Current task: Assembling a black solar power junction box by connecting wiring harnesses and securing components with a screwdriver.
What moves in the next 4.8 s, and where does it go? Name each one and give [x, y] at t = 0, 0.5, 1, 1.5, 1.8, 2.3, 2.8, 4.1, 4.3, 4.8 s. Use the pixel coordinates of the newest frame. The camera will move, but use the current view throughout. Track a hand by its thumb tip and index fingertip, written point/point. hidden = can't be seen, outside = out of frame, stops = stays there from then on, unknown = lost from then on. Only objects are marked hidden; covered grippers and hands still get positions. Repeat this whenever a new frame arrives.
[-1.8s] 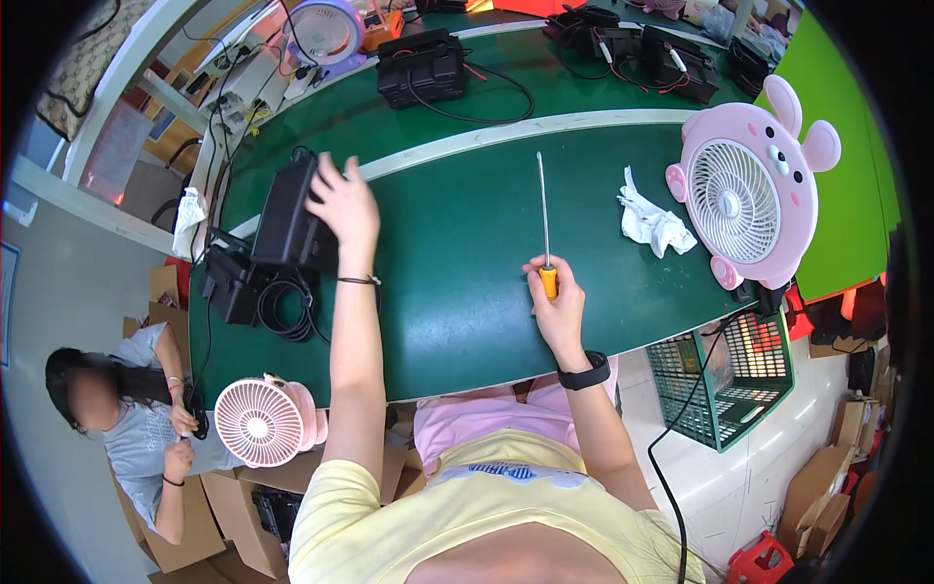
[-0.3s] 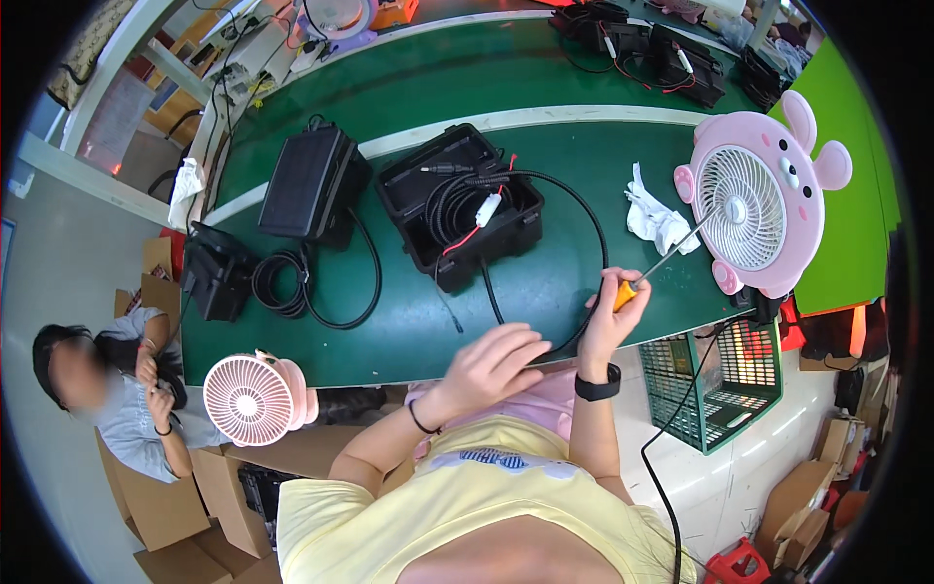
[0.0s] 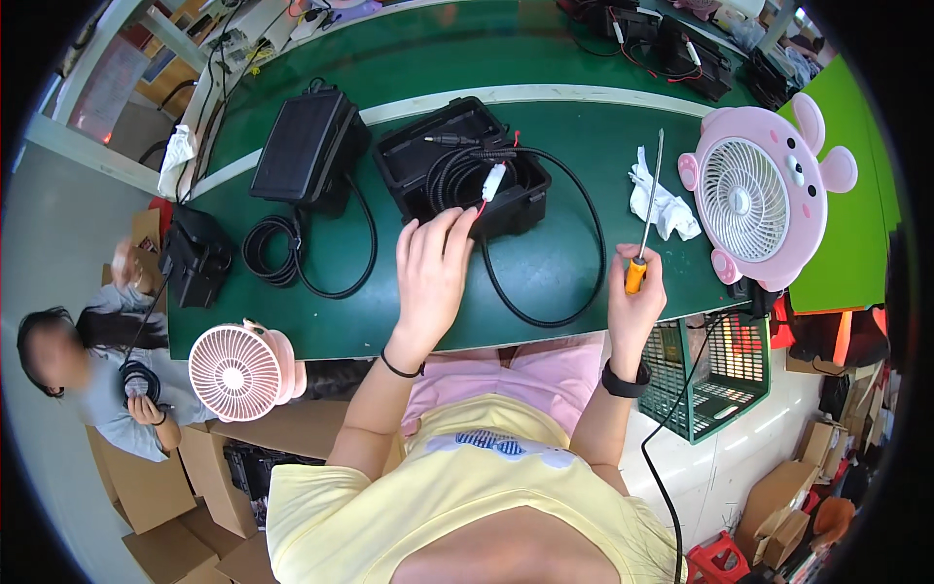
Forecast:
orange-handled screwdriver: [641, 255] [554, 221] [659, 214] [672, 239] [684, 242] [660, 217] [621, 197] [604, 235] [599, 226] [580, 243]
black solar junction box: [464, 178] [470, 217] [474, 225] [473, 221] [472, 220] [474, 219] [471, 215] [467, 229] [465, 227] [473, 236]
coiled black cable: [464, 178] [478, 238] [525, 197] [556, 172] [571, 177] [567, 192] [562, 196] [578, 182] stops
red wire with white fuse holder: [493, 182] [498, 265] [515, 265] [517, 260] [522, 248] [525, 246] [521, 267] [493, 314] [496, 307] [457, 289]
left hand: [470, 247]/[472, 213] [459, 305]/[472, 290] [461, 304]/[471, 293] [477, 302]/[474, 286] [483, 274]/[476, 267] [483, 270]/[476, 268] [487, 291]/[479, 284] [446, 317]/[437, 278] [478, 317]/[477, 285] [418, 277]/[414, 257]
right hand: [616, 260]/[626, 255] [543, 238]/[551, 225] [596, 199]/[630, 209] [616, 196]/[653, 225] [630, 197]/[663, 228] [614, 193]/[637, 211] [610, 201]/[624, 195] [566, 240]/[583, 249] [563, 233]/[582, 242] [546, 261]/[568, 259]

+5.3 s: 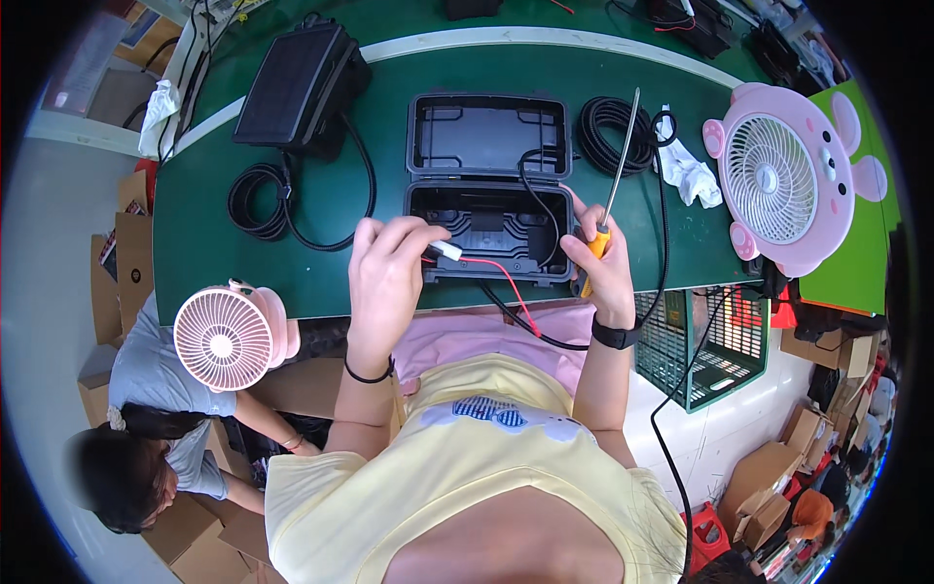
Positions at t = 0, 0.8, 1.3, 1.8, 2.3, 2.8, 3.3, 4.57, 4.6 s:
orange-handled screwdriver: [604, 222] [602, 220] [595, 121] [641, 169] [638, 159] [617, 171] [608, 192] [605, 131] [603, 130]
black solar junction box: [489, 193] [487, 191] [487, 191] [484, 186] [481, 181] [480, 173] [486, 172] [484, 160] [483, 160]
red wire with white fuse holder: [445, 250] [480, 217] [461, 226] [466, 218] [471, 208] hidden hidden hidden hidden
left hand: [413, 247]/[435, 232] [478, 227]/[482, 199] [501, 290]/[526, 222] [512, 263]/[499, 220] [460, 253]/[449, 215] [455, 215]/[400, 183] [448, 204]/[404, 152] [446, 185]/[417, 164] [446, 184]/[416, 163]
right hand: [562, 239]/[591, 237] [559, 240]/[588, 237] [564, 129]/[586, 138] [573, 172]/[610, 175] [576, 161]/[607, 168] [566, 168]/[596, 179] [541, 201]/[590, 202] [548, 136]/[577, 145] [548, 135]/[574, 139]

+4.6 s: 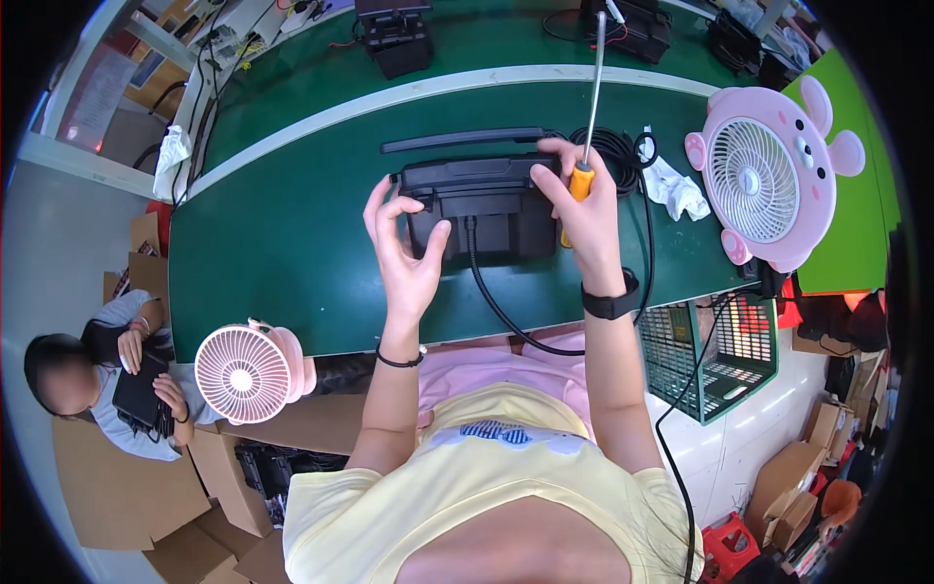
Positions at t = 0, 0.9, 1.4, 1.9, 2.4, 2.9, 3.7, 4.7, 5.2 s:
orange-handled screwdriver: [585, 161] [572, 198] [579, 180] [573, 170] [543, 249] [532, 253] [515, 262] [538, 319] [588, 220]
black solar junction box: [479, 200] [478, 197] [479, 187] [478, 174] [475, 171] [473, 168] [471, 165] [458, 195] [415, 234]
left hand: [447, 224]/[419, 206] [445, 222]/[418, 203] [425, 179]/[409, 153] [432, 161]/[413, 127] [431, 168]/[412, 138] [457, 189]/[413, 153] [454, 193]/[412, 165] [442, 243]/[374, 209] [396, 277]/[329, 233]
right hand: [535, 171]/[560, 172] [538, 199]/[535, 192] [533, 182]/[554, 157] [555, 172]/[583, 146] [555, 285]/[554, 249] [546, 290]/[541, 252] [528, 307]/[522, 262] [531, 351]/[525, 303] [560, 220]/[574, 226]

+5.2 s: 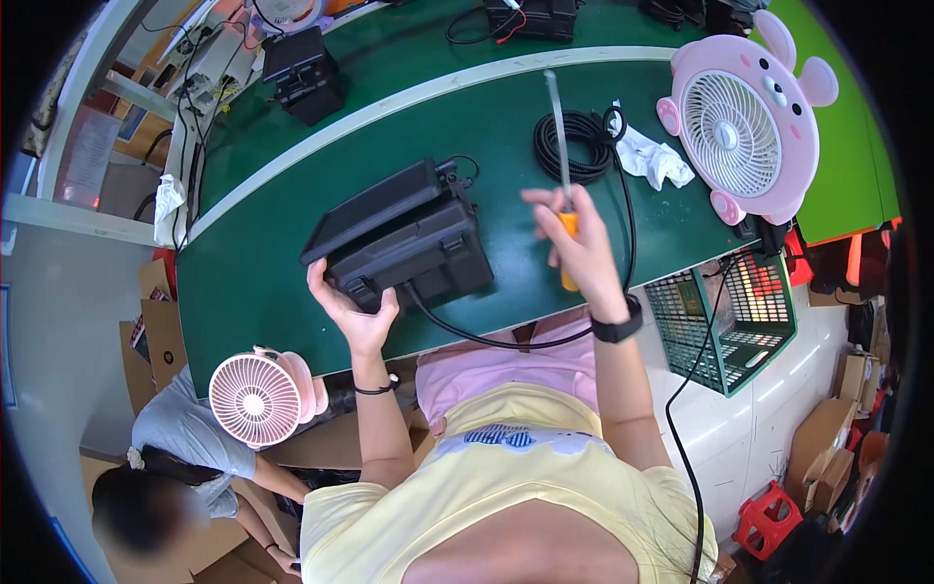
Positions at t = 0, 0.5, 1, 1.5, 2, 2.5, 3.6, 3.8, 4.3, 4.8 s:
orange-handled screwdriver: [566, 204] [522, 196] [592, 152] [444, 211] [604, 179] [594, 180] [582, 179] [584, 179] [588, 181] [566, 192]
black solar junction box: [401, 245] [406, 257] [406, 271] [390, 260] [238, 253] [206, 273] stops
black solar junction box: [304, 76] [304, 76] [304, 76] [304, 76] [304, 76] [304, 76] [275, 75] [321, 81] [448, 121] [471, 184]
coiled black cable: [574, 146] [574, 146] [550, 139] [368, 176] [197, 385] stops
left hand: [389, 289]/[319, 255] [391, 307]/[324, 262] [421, 320]/[346, 286] [423, 288]/[347, 264] [275, 255]/[235, 296] [246, 213]/[228, 199] [322, 89]/[294, 79] [381, 107]/[363, 73] [414, 148]/[429, 91] [426, 154]/[416, 125]
right hand: [537, 209]/[554, 214] [478, 213]/[509, 211] [558, 168]/[586, 162] [432, 244]/[461, 221] [570, 172]/[590, 185] [568, 179]/[580, 188] [559, 182]/[569, 189] [560, 181]/[571, 189] [561, 180]/[574, 188] [531, 217]/[556, 199]

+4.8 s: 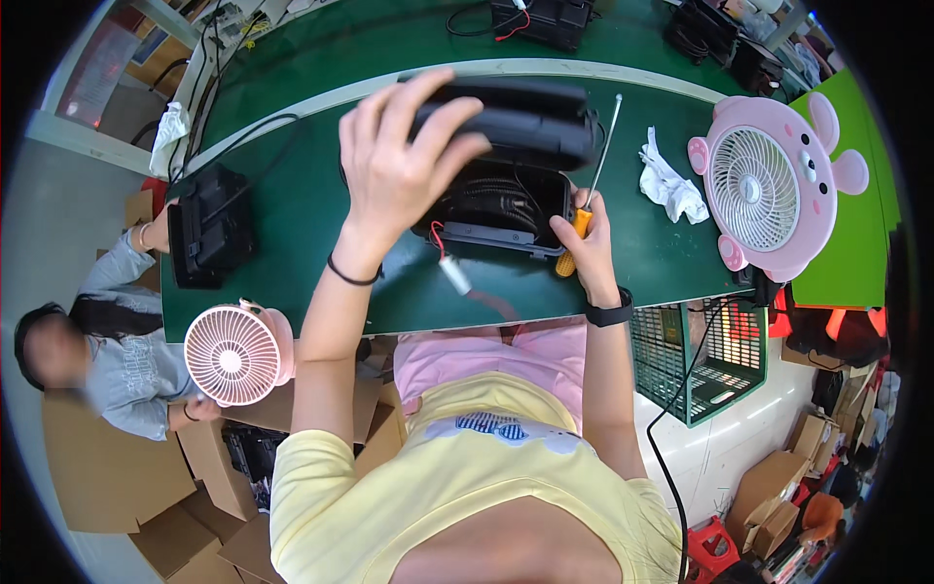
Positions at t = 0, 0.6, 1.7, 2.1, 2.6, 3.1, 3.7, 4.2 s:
orange-handled screwdriver: [587, 203] [594, 211] [587, 210] [587, 209] [624, 171] [636, 202] [619, 205] [619, 205]
black solar junction box: [499, 175] [507, 176] [505, 174] [506, 175] [501, 196] [496, 202] [489, 191] [483, 193]
coiled black cable: [493, 201] [422, 179] [345, 202] stops
red wire with white fuse holder: [455, 274] [455, 274] [440, 226] [502, 216] [512, 261] [511, 269] hidden hidden
left hand: [468, 136]/[468, 105] [404, 208]/[424, 173] [454, 228]/[457, 198] [495, 219]/[507, 181] [516, 287]/[530, 243] [514, 290]/[521, 230] [491, 251]/[457, 219] [470, 261]/[470, 225]
right hand: [548, 219]/[575, 208] [559, 224]/[584, 214] [557, 221]/[579, 210] [556, 222]/[579, 211] [595, 157]/[607, 170] [570, 196]/[613, 206] [561, 201]/[598, 211] [563, 203]/[600, 214]

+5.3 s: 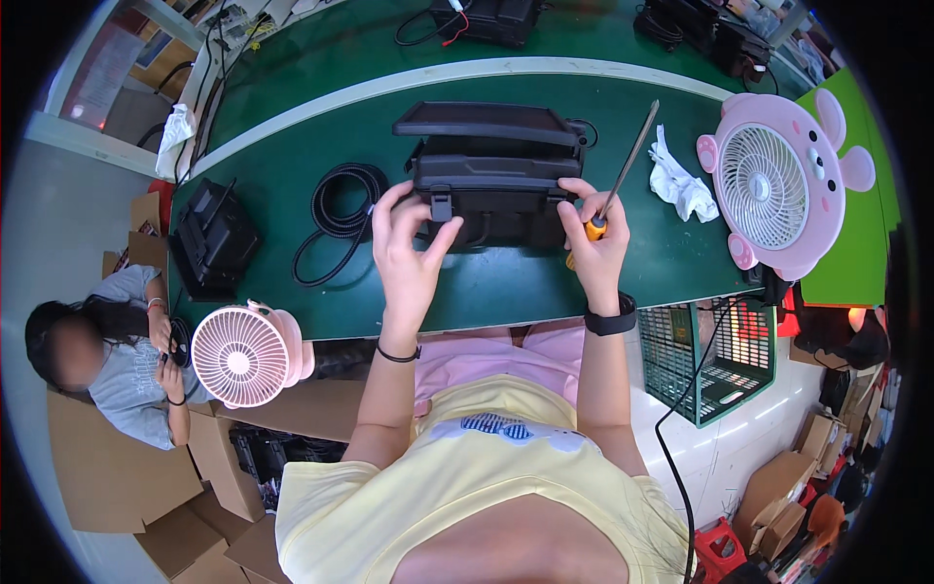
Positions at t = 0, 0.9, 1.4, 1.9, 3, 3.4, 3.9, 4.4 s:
orange-handled screwdriver: [601, 215] [601, 220] [606, 203] [594, 154] [578, 232] [558, 235] [539, 236] [531, 244]
black solar junction box: [493, 178] [495, 175] [496, 174] [496, 157] [489, 132] [485, 129] stops
left hand: [448, 221]/[428, 208] [439, 180]/[407, 139] [436, 172]/[409, 137] [445, 148]/[419, 104] [505, 130]/[494, 89] [456, 99]/[458, 97] [447, 99]/[453, 96] [447, 105]/[451, 98]
right hand: [559, 205]/[586, 219] [550, 220]/[582, 227] [553, 194]/[582, 207] [549, 151]/[577, 156] [574, 254]/[585, 224] [566, 261]/[565, 236] [547, 265]/[547, 235] [541, 280]/[540, 244]

